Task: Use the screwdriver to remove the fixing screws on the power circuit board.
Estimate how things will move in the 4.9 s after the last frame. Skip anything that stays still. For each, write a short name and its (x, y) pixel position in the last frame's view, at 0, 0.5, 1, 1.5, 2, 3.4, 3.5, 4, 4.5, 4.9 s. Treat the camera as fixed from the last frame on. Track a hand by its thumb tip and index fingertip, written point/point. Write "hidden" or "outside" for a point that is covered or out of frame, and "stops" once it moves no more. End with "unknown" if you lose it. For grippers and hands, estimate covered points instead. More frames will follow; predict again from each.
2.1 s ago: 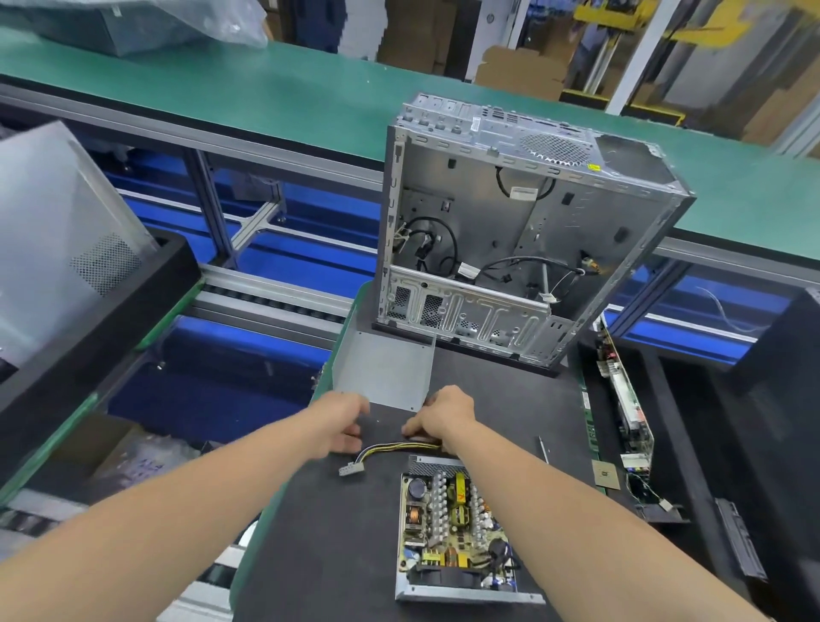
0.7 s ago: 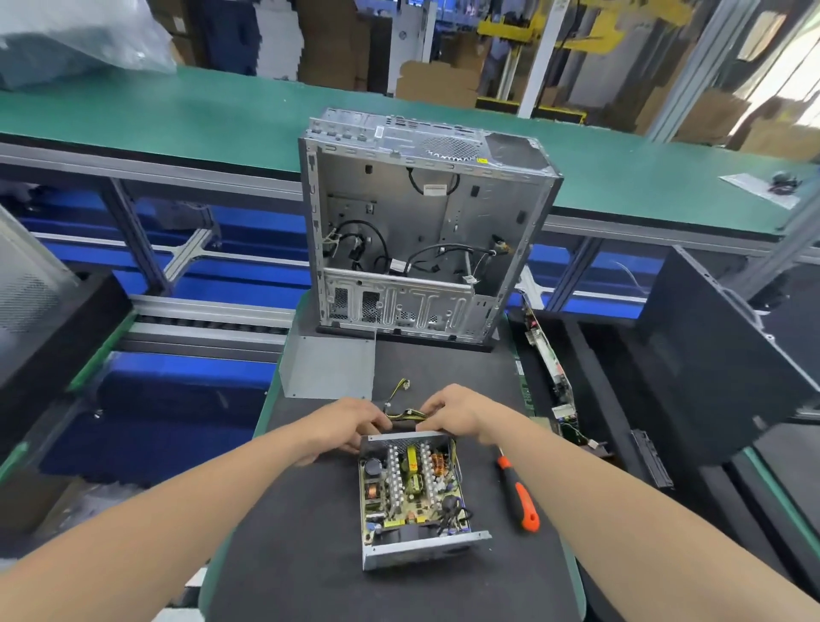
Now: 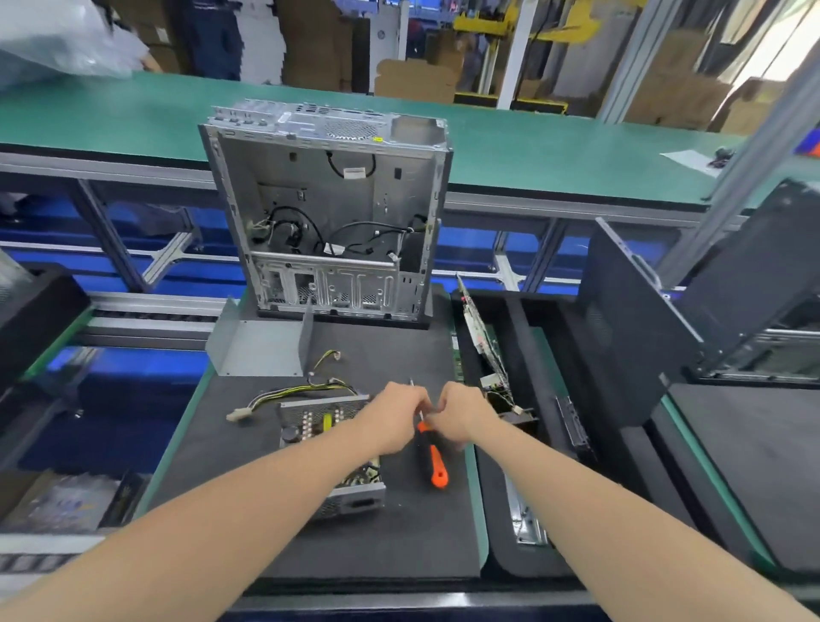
orange and black screwdriver: (430, 449) (445, 398) (325, 319) (260, 366) (272, 377) (269, 377) (269, 377) (272, 389) (273, 382) (268, 379)
left hand: (403, 415)/(424, 409) (407, 410)/(444, 386) (287, 370)/(294, 365) (256, 440)/(266, 421) (269, 433)/(280, 424) (265, 431)/(283, 417) (264, 424)/(279, 406) (277, 409)/(283, 404) (285, 407)/(282, 406) (278, 399)/(266, 408)
right hand: (429, 418)/(444, 419) (433, 405)/(446, 415) (318, 310)/(337, 319) (236, 360)/(264, 354) (249, 368)/(272, 365) (255, 384)/(256, 378) (257, 383)/(256, 379) (261, 359)/(275, 365) (277, 384)/(268, 382) (258, 352)/(265, 353)

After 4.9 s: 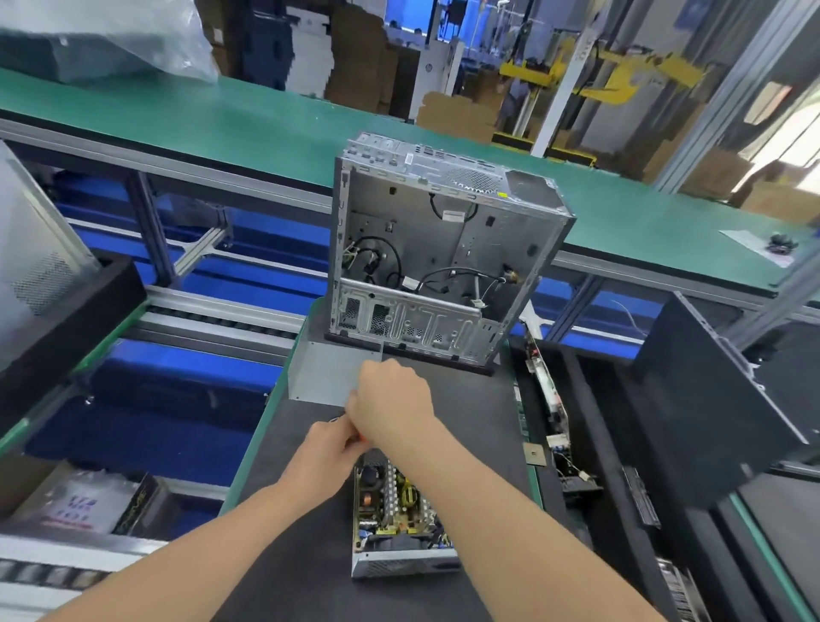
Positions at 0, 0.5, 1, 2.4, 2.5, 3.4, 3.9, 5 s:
left hand: (363, 439)/(360, 451) (370, 440)/(375, 438) (371, 439)/(378, 434) (372, 440)/(373, 438) (375, 442)/(379, 435) (373, 443)/(373, 441) (370, 443)/(372, 436) (341, 470)/(350, 461)
right hand: (360, 391)/(368, 393) (352, 413)/(367, 400) (368, 420)/(377, 406) (355, 407)/(375, 402) (367, 423)/(371, 408) (383, 435)/(367, 425) (362, 420)/(359, 412) (346, 403)/(372, 395)

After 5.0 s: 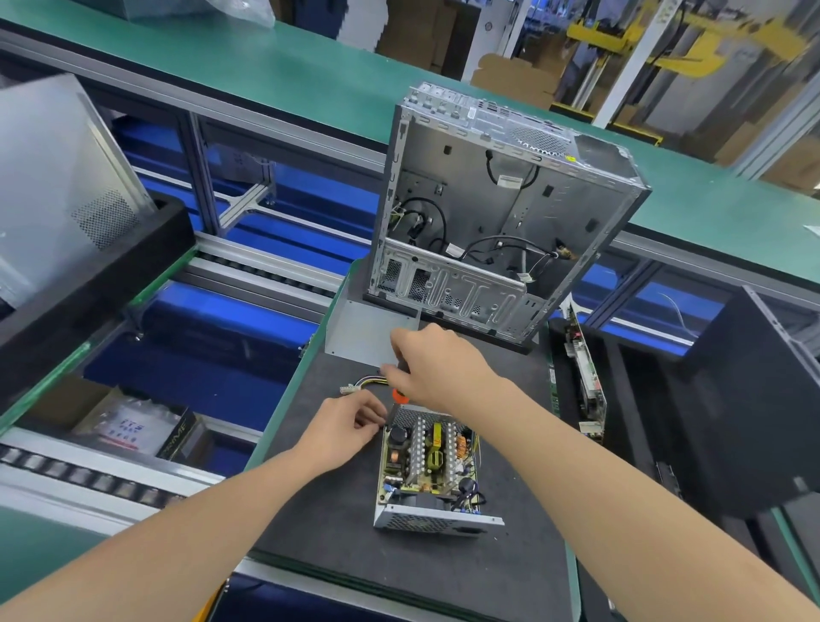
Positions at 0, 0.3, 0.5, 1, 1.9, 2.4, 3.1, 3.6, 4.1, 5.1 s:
right hand: (386, 360)/(412, 356) (404, 367)/(413, 358) (407, 361)/(416, 354) (403, 368)/(411, 360) (383, 363)/(407, 359) (407, 374)/(411, 362) (405, 370)/(414, 355) (408, 374)/(413, 360) (403, 379)/(408, 365) (386, 373)/(416, 368)

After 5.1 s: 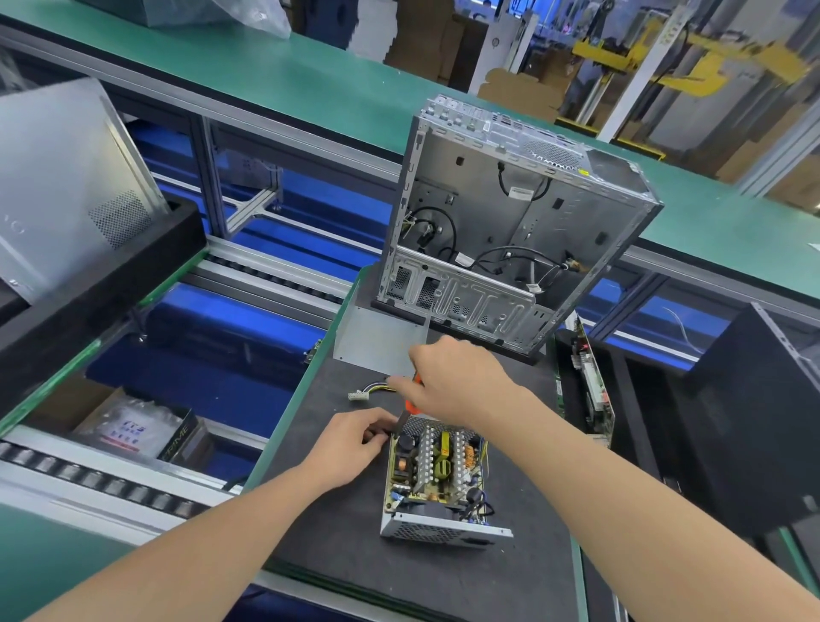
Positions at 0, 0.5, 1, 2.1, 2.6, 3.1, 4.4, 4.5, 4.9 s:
orange and black screwdriver: (413, 399) (411, 399) (420, 390) (429, 396) (419, 403) (417, 437) (410, 405) stops
left hand: (379, 436)/(402, 430) (379, 436)/(403, 429) (394, 439)/(392, 439) (388, 431)/(389, 434) (375, 449)/(391, 443) (377, 490)/(386, 467) (373, 465)/(388, 439) stops
right hand: (398, 380)/(427, 375) (413, 383)/(415, 385) (419, 374)/(421, 376) (429, 374)/(433, 376) (420, 382)/(424, 385) (418, 411)/(421, 416) (411, 381)/(412, 384) stops

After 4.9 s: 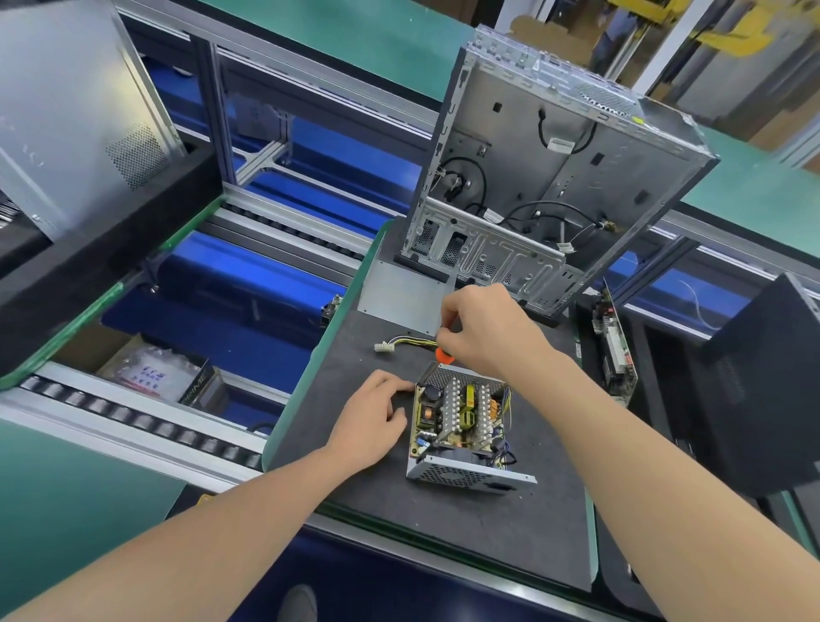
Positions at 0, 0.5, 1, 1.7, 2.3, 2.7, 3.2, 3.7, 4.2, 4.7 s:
orange and black screwdriver: (445, 353) (452, 346) (476, 331) (498, 329) (489, 348) (465, 410) (449, 418) (444, 422) (432, 409) (444, 426)
left hand: (400, 411)/(413, 389) (412, 386)/(409, 387) (391, 333)/(392, 337) (406, 340)/(406, 334) (405, 388)/(428, 386) (397, 433)/(420, 433) (384, 433)/(405, 444) (382, 437)/(405, 447) (429, 440)/(436, 434) (418, 442)/(434, 437)
right hand: (449, 329)/(448, 334) (455, 321)/(458, 326) (480, 307)/(486, 314) (501, 305)/(509, 313) (495, 322)/(500, 331) (466, 387)/(470, 395) (451, 391)/(453, 398) (443, 402)/(448, 409) (427, 401)/(422, 394) (444, 386)/(457, 390)

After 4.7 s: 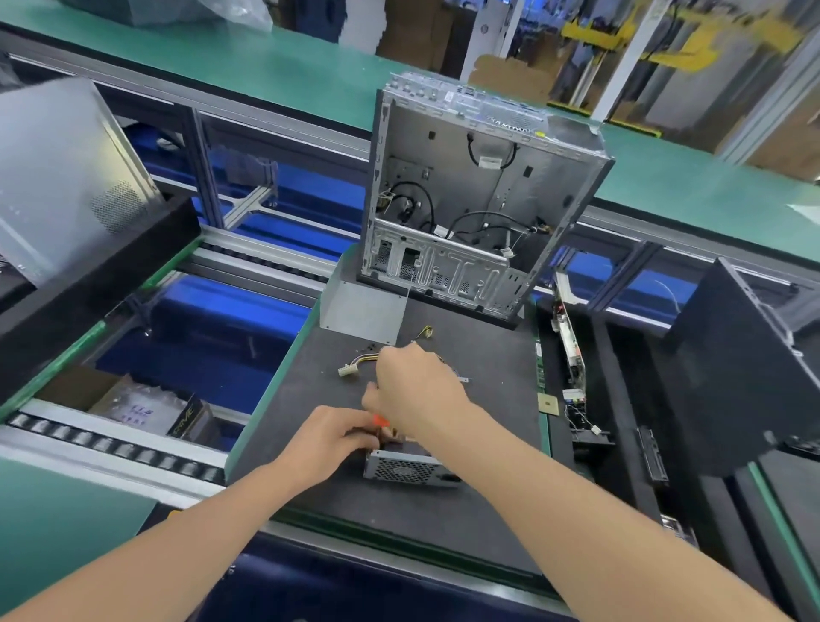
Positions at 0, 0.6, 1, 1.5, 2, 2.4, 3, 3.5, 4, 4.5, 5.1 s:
orange and black screwdriver: (381, 417) (382, 409) (382, 404) (379, 418) (387, 418) (390, 404) (385, 400) (382, 403) (387, 409) (382, 403) (385, 410)
left hand: (371, 441)/(385, 435) (367, 431)/(380, 440) (376, 431)/(385, 431) (373, 427)/(383, 430) (372, 423)/(387, 425) (383, 424)/(392, 425) (382, 423)/(390, 419) (382, 423)/(389, 432) (384, 428)/(390, 430) stops
right hand: (380, 381)/(390, 382) (364, 370)/(390, 373) (369, 420)/(382, 404) (379, 375)/(388, 374) (367, 371)/(404, 373) (392, 420)/(389, 408) (379, 392)/(387, 382) (353, 363)/(405, 382) (394, 418)/(386, 412) (382, 402)/(385, 394) (364, 363)/(407, 379)

